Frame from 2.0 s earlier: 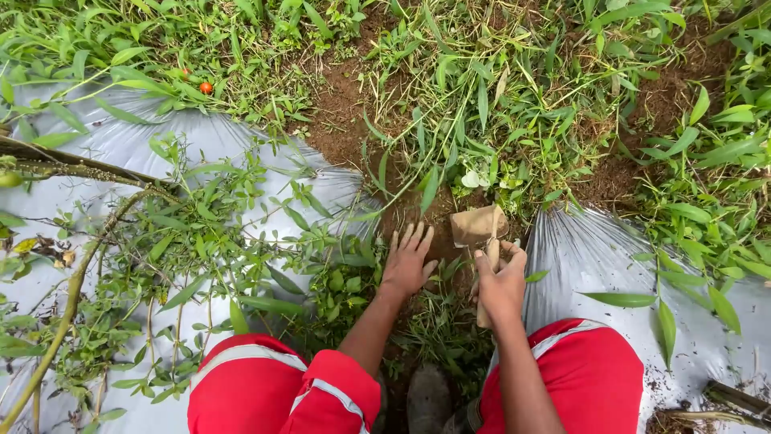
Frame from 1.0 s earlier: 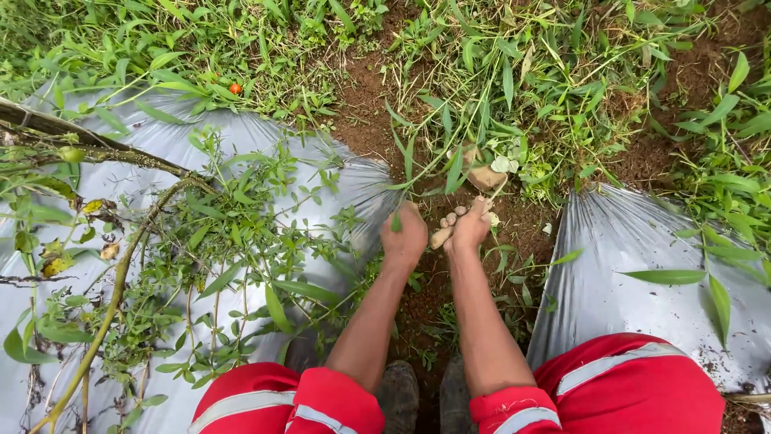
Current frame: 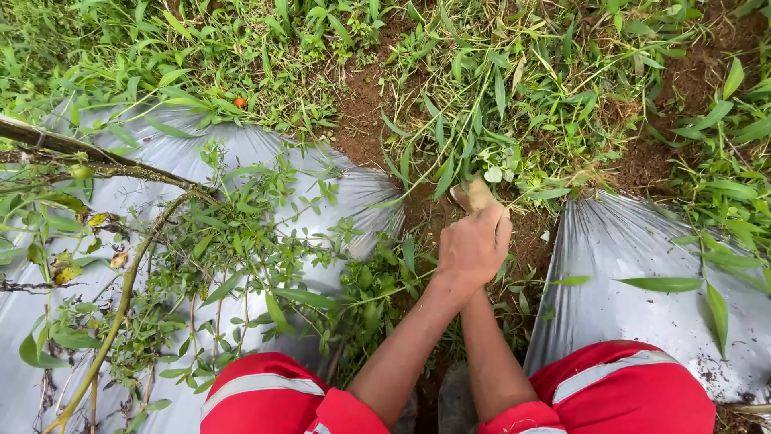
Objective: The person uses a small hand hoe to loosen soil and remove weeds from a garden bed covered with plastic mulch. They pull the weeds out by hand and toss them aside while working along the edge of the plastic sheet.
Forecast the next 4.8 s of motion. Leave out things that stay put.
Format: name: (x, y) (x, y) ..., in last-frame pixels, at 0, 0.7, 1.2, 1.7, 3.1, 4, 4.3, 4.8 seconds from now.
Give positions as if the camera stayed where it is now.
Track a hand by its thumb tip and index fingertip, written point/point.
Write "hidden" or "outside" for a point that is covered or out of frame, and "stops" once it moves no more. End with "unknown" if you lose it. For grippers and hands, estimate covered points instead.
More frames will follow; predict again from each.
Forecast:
small hand hoe with wooden handle: (475, 198) (508, 232) (504, 232) (460, 237) (455, 293) (446, 278) (462, 266) (471, 284)
left hand: (495, 210)/(492, 225) (433, 283)/(426, 265) (431, 282)/(429, 277) (423, 260)/(414, 257) (409, 300)/(396, 281) (400, 324)/(402, 326) (399, 325)/(402, 328) (414, 311)/(394, 279)
right hand: (472, 230)/(468, 237) (485, 249)/(485, 253) (490, 249)/(491, 255) (449, 262)/(448, 274) (456, 309)/(457, 321) (445, 296)/(439, 309) (453, 291)/(446, 304) (462, 300)/(455, 314)

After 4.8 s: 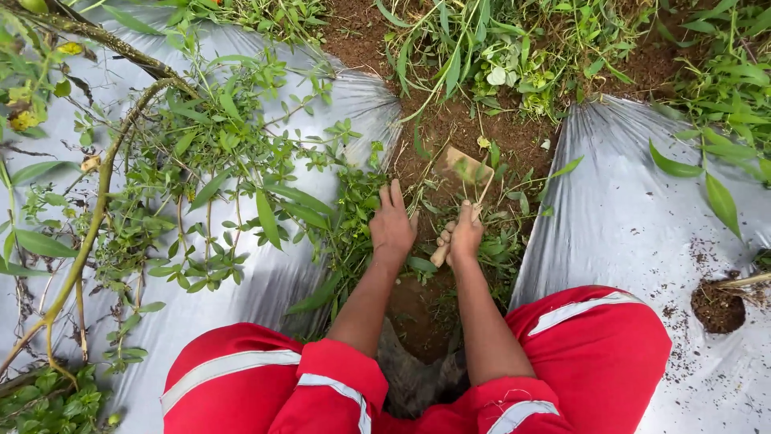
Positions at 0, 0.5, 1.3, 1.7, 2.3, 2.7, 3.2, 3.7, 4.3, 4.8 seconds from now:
small hand hoe with wooden handle: (475, 184) (471, 183) (463, 185) (466, 185) (469, 189) (467, 186) (465, 185) (467, 187) (459, 168) (463, 185)
leafy weed bunch with long roots: hidden hidden (362, 205) (352, 185) (354, 238) (358, 254) (411, 208) (402, 219) (507, 156) hidden
left hand: (417, 214)/(396, 182) (408, 213)/(407, 207) (436, 231)/(416, 223) (381, 194)/(385, 174) (391, 222)/(384, 226) (394, 226)/(388, 227) (408, 212)/(407, 221) (389, 216)/(383, 221) (476, 193)/(469, 188) (387, 218)/(380, 203)
right hand: (466, 202)/(458, 217) (461, 202)/(454, 219) (458, 206)/(453, 217) (453, 204)/(447, 219) (453, 206)/(446, 221) (450, 204)/(445, 220) (450, 206)/(443, 221) (449, 204)/(443, 222) (450, 215)/(454, 218) (444, 203)/(438, 220)

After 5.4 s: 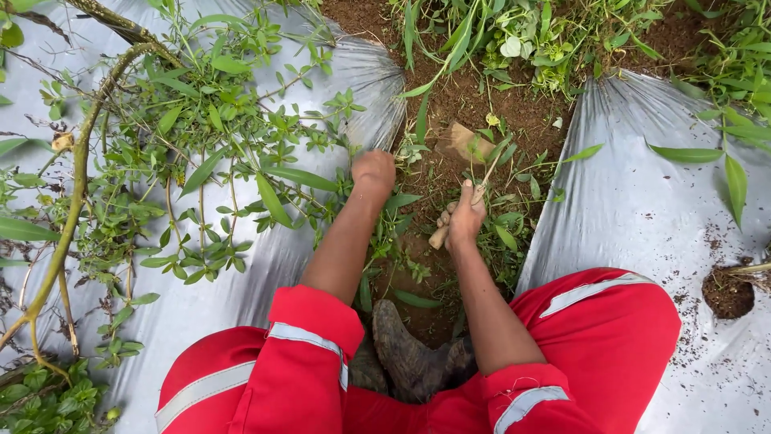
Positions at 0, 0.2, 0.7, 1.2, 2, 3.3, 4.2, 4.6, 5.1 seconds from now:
small hand hoe with wooden handle: (478, 164) (480, 143) (470, 160) (488, 177) (480, 158) (411, 187) (431, 178) (480, 180) (419, 222)
weed clump with soil: (392, 187) (390, 186) (385, 194) (421, 113) hidden hidden hidden hidden hidden
weed bunch with pale leaves: hidden hidden hidden hidden (418, 214) (400, 226) (402, 220) (410, 213) (377, 210)
left hand: (380, 176)/(379, 179) (386, 178)/(376, 179) (393, 179)/(377, 179) (438, 163)/(395, 139) (392, 223)/(393, 232) (403, 246)/(388, 230) (405, 240)/(395, 237) (406, 228)/(397, 232) (357, 203)/(355, 193)
right hand: (466, 181)/(460, 189) (478, 165)/(467, 176) (453, 179)/(447, 191) (478, 188)/(474, 196) (467, 184)/(467, 190) (425, 217)/(434, 228) (427, 214)/(439, 223) (464, 200)/(470, 213) (409, 234)/(411, 245)

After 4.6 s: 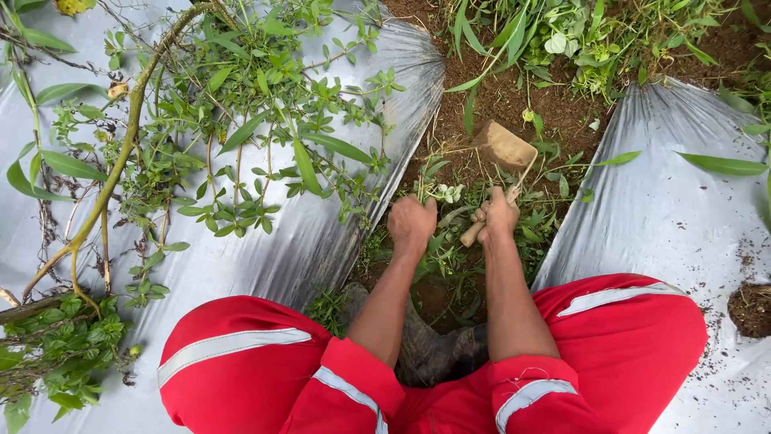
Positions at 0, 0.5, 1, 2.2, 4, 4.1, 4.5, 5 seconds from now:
small hand hoe with wooden handle: (510, 168) (444, 202) (458, 202) (481, 202) (508, 198) (507, 200) (497, 164) (471, 170)
weed bunch with pale leaves: (436, 193) (402, 188) (412, 190) (466, 162) hidden hidden hidden hidden
left hand: (431, 207)/(420, 211) (384, 179)/(382, 169) (390, 180)/(384, 174) (437, 163)/(430, 162) outside unknown
right hand: (490, 187)/(495, 200) (433, 213)/(433, 225) (436, 226)/(440, 234) (448, 223)/(452, 232) (470, 213)/(470, 221) (470, 213)/(468, 220) (470, 192)/(470, 206) (467, 193)/(464, 205)

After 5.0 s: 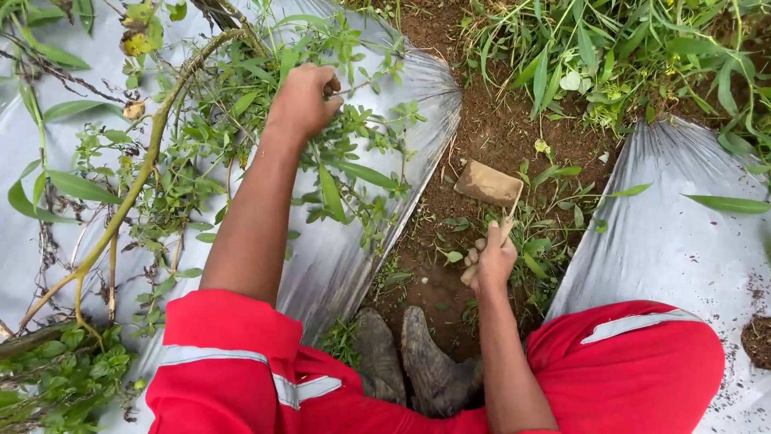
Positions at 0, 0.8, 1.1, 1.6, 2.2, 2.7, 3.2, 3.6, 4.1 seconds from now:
small hand hoe with wooden handle: (499, 203) (546, 210) (667, 224) (665, 251) (628, 247) (599, 243) (636, 245) (656, 243) (610, 250)
handful of grassy weeds: hidden (565, 191) (565, 191) (545, 209) (501, 192) (483, 232) (505, 221) (509, 217) (509, 209)
left hand: (343, 105)/(340, 97) (479, 189)/(479, 180) (522, 287)/(563, 263) (525, 269)/(547, 243) (521, 220)/(521, 214) (513, 243)/(510, 242) (528, 228)/(523, 228) (523, 219)/(521, 218) (525, 214)/(533, 207)
right hand: (494, 225)/(491, 238) (535, 233)/(534, 237) (641, 255)/(628, 266) (641, 270)/(626, 271) (605, 263)/(595, 268) (592, 261)/(575, 277) (609, 269)/(584, 279) (623, 269)/(601, 276) (593, 271)/(576, 284)

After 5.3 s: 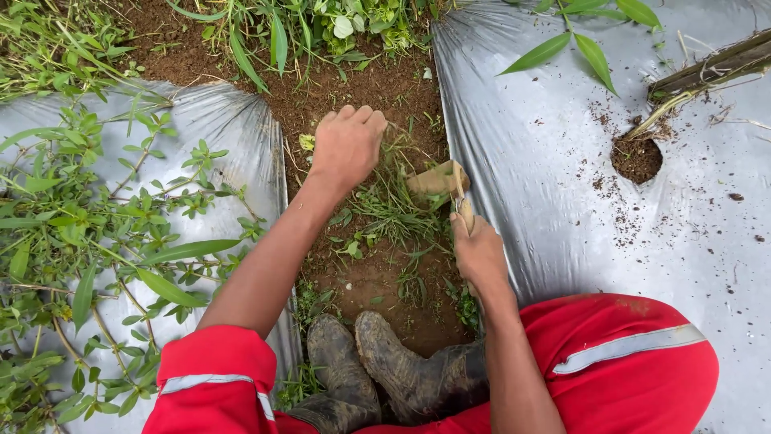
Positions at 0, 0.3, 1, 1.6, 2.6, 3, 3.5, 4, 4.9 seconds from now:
small hand hoe with wooden handle: (451, 189) (505, 152) (464, 168) (460, 190) (481, 200) (481, 206) (438, 217) (466, 195) (434, 212)
handful of grassy weeds: (383, 157) (393, 85) hidden hidden hidden hidden hidden hidden hidden
tuft of thin grass: (398, 215) (398, 215) (391, 215) (387, 211) (382, 208) (379, 207) (373, 212) (360, 218) (357, 213)
left hand: (376, 132)/(373, 129) (380, 88)/(356, 96) (385, 195)/(376, 190) (370, 203)/(364, 203) (378, 217)/(370, 219) (377, 217)/(368, 221) (375, 217)/(369, 214) (356, 204)/(352, 200) (369, 195)/(337, 158)
right hand: (458, 212)/(457, 233) (501, 187)/(488, 207) (466, 188)/(457, 204) (450, 226)/(439, 240) (460, 231)/(446, 245) (449, 240)/(442, 244) (435, 244)/(427, 255) (446, 232)/(438, 235) (426, 236)/(424, 235)

